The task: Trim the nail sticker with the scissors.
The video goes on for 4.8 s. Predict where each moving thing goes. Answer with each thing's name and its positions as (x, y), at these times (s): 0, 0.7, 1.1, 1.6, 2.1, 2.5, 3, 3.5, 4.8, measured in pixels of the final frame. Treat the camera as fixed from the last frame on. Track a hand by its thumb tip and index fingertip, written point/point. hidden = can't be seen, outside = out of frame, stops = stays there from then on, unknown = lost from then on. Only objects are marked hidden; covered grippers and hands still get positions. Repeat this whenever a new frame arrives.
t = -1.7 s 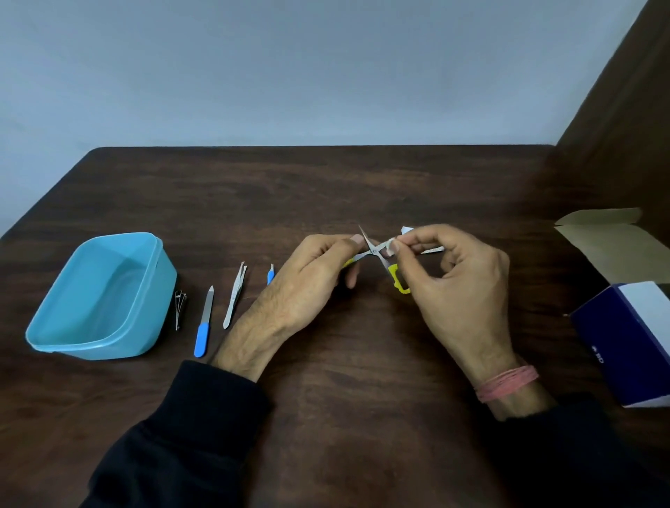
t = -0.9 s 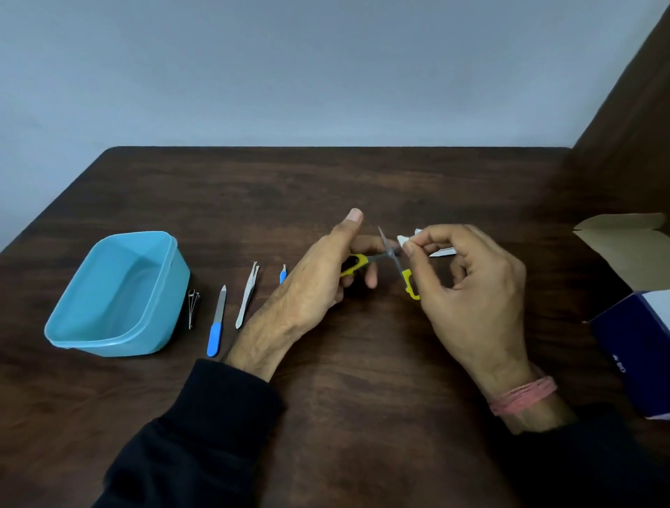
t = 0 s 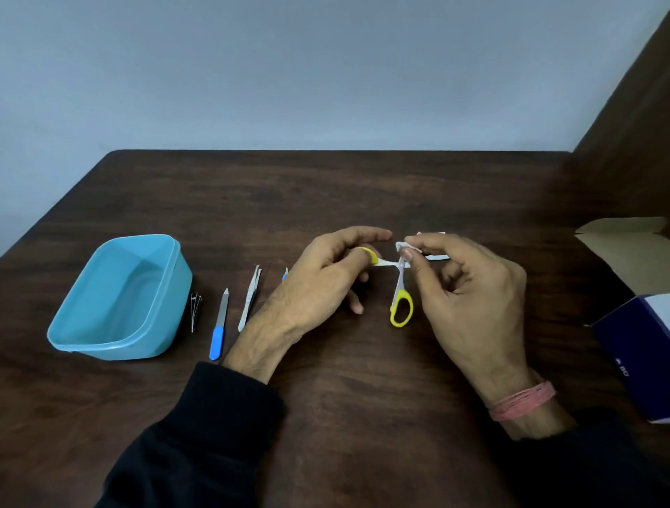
small yellow-handled scissors: (399, 267) (393, 257) (392, 255) (391, 260) (377, 257) (380, 261) (390, 264) (377, 265) (392, 265)
small folded white wipe: (403, 247) (402, 248) (405, 250) (400, 252) (389, 253) (390, 250) (391, 247) (379, 253) (375, 280)
left hand: (361, 253)/(387, 238) (376, 261)/(384, 244) (371, 252)/(379, 242) (373, 254)/(383, 246) (377, 264)/(386, 247) (375, 268)/(383, 244) (376, 266)/(386, 247) (379, 272)/(391, 253) (377, 255)/(379, 241)
right hand: (414, 254)/(416, 249) (413, 258)/(415, 256) (414, 266)/(411, 260) (409, 269)/(406, 265) (402, 270)/(397, 261) (403, 265)/(398, 255) (410, 256)/(406, 247) (401, 261)/(391, 250) (399, 279)/(387, 276)

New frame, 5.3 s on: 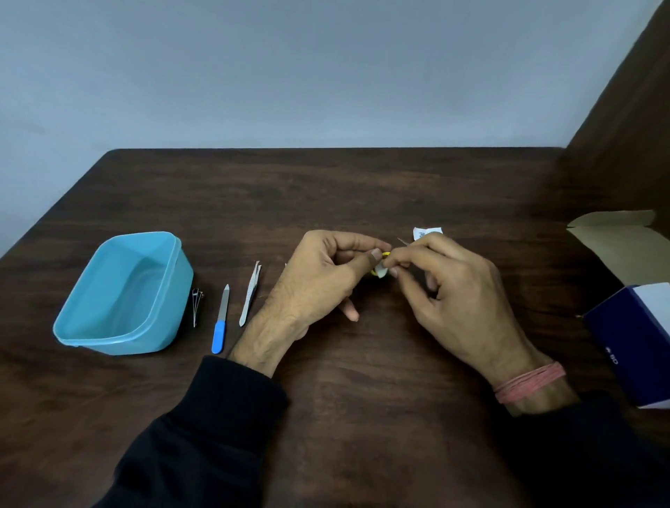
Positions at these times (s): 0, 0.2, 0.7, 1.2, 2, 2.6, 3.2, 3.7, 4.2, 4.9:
small yellow-handled scissors: (386, 255) (390, 257) (389, 258) (403, 247) (403, 242) (393, 257) (397, 272) (399, 279) (398, 289) (398, 286)
small folded white wipe: (381, 270) (373, 275) (379, 271) (416, 247) (402, 254) (392, 271) (394, 258) (397, 258) (403, 263) (398, 271)
left hand: (376, 251)/(388, 248) (371, 250)/(382, 243) (368, 251)/(381, 250) (365, 246)/(379, 243) (394, 259)/(394, 252) (386, 251)/(388, 262) (393, 269)/(391, 273) (392, 280)/(387, 285) (392, 287)/(388, 293) (390, 284)/(387, 290)
right hand: (401, 271)/(391, 262) (394, 275)/(384, 271) (404, 273)/(393, 267) (431, 258)/(427, 253) (411, 262)/(409, 258) (405, 273)/(404, 269) (403, 262)/(405, 261) (424, 262)/(407, 255) (430, 265)/(413, 261) (422, 277)/(405, 273)

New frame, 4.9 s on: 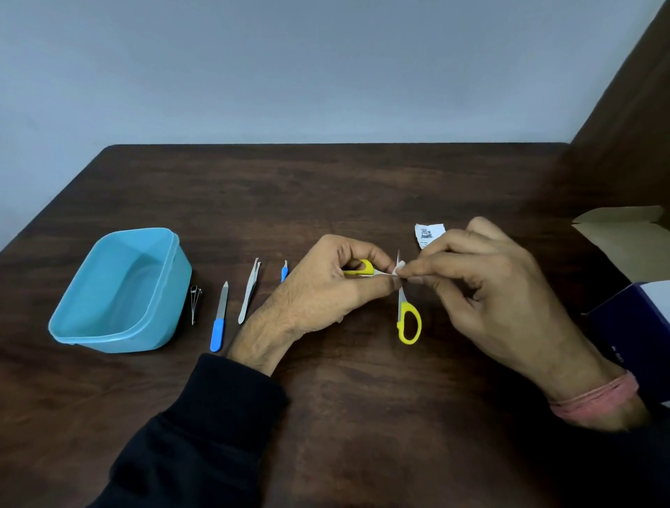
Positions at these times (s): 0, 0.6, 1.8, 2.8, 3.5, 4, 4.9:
small yellow-handled scissors: (400, 283) (393, 291) (381, 266) (381, 269) (376, 240) (395, 231) (38, 239)
small folded white wipe: (400, 268) (394, 277) (384, 301) (379, 287) hidden hidden (303, 290)
left hand: (392, 281)/(388, 287) (396, 256)/(398, 279) (377, 236)/(376, 256) (380, 241)/(379, 259) (365, 216)/(377, 232) (386, 231)/(394, 236) (31, 236)/(51, 237)
right hand: (424, 274)/(407, 270) (424, 276)/(402, 273) (400, 299)/(386, 306) (390, 294)/(379, 292) (401, 277)/(397, 275) (406, 257)/(404, 250) (317, 291)/(310, 281)

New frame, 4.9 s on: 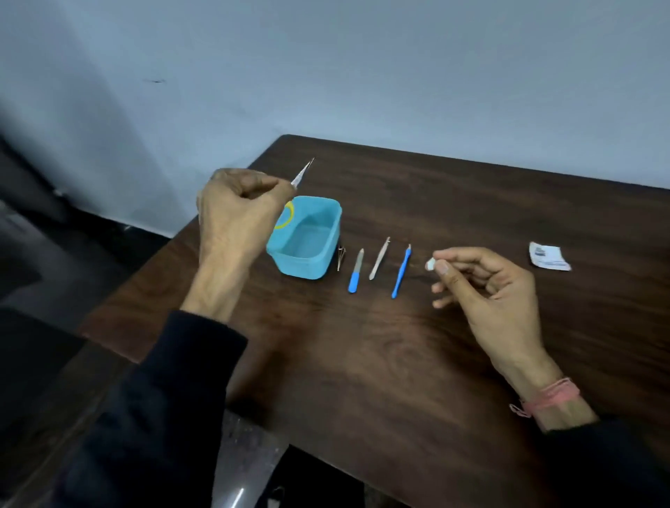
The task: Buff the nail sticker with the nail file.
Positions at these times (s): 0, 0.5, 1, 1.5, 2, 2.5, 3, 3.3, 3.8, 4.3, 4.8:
small yellow-handled scissors: (294, 189) (296, 247) (302, 247) stops
blue-handled metal nail file: (356, 271) (356, 271) (356, 271) (356, 271) (348, 283) (498, 246) (507, 260) stops
small folded white wipe: (430, 264) (426, 272) (423, 273) (427, 270) (422, 270) (523, 248) (544, 243) (555, 238) (533, 248) (541, 252) (527, 251)
left hand: (287, 186)/(291, 189) (302, 223)/(291, 225) (302, 223)/(290, 212) (363, 271)/(347, 265) (348, 284)/(339, 289) (487, 254)/(482, 252) (500, 263)/(509, 262) (501, 265)/(509, 264) (501, 267)/(515, 263) (501, 263)/(513, 261) (498, 262)/(510, 260)
right hand: (441, 267)/(438, 259) (437, 271)/(433, 266) (434, 272)/(430, 266) (431, 273)/(432, 264) (431, 275)/(432, 269) (530, 251)/(532, 242) (545, 251)/(552, 237) (559, 247)/(566, 241) (542, 253)/(545, 250) (544, 253)/(548, 251) (537, 258)/(540, 255)

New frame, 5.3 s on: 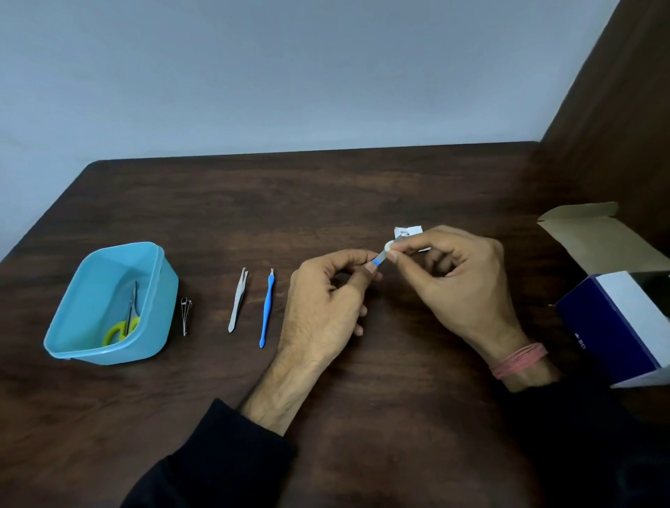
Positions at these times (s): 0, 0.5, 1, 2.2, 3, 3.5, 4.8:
small folded white wipe: (389, 246) (404, 244) (386, 250) (389, 243) (383, 249) (397, 240) (402, 242)
right hand: (399, 252)/(400, 249) (407, 245)/(407, 242) (398, 253)/(398, 250) (402, 251)/(401, 245) (394, 260)/(392, 254) (405, 249)/(406, 246) (407, 243)/(409, 239)

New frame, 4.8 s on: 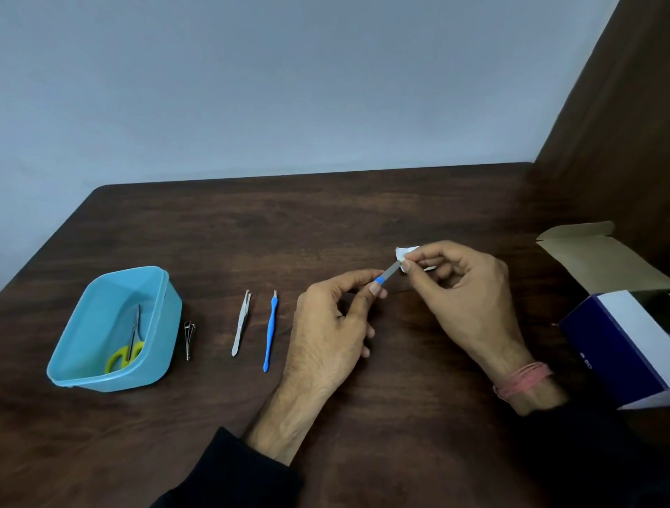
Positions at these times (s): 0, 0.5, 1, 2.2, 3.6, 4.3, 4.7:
blue-handled metal nail file: (382, 279) (381, 278) (383, 278) (392, 270) (388, 262) (385, 262) (379, 257)
small folded white wipe: (404, 263) (399, 259) (404, 263) (396, 260) (383, 271) (382, 279) hidden
right hand: (409, 264)/(411, 260) (409, 266)/(409, 262) (409, 266)/(409, 262) (404, 272)/(403, 267) (392, 283)/(389, 276) stops

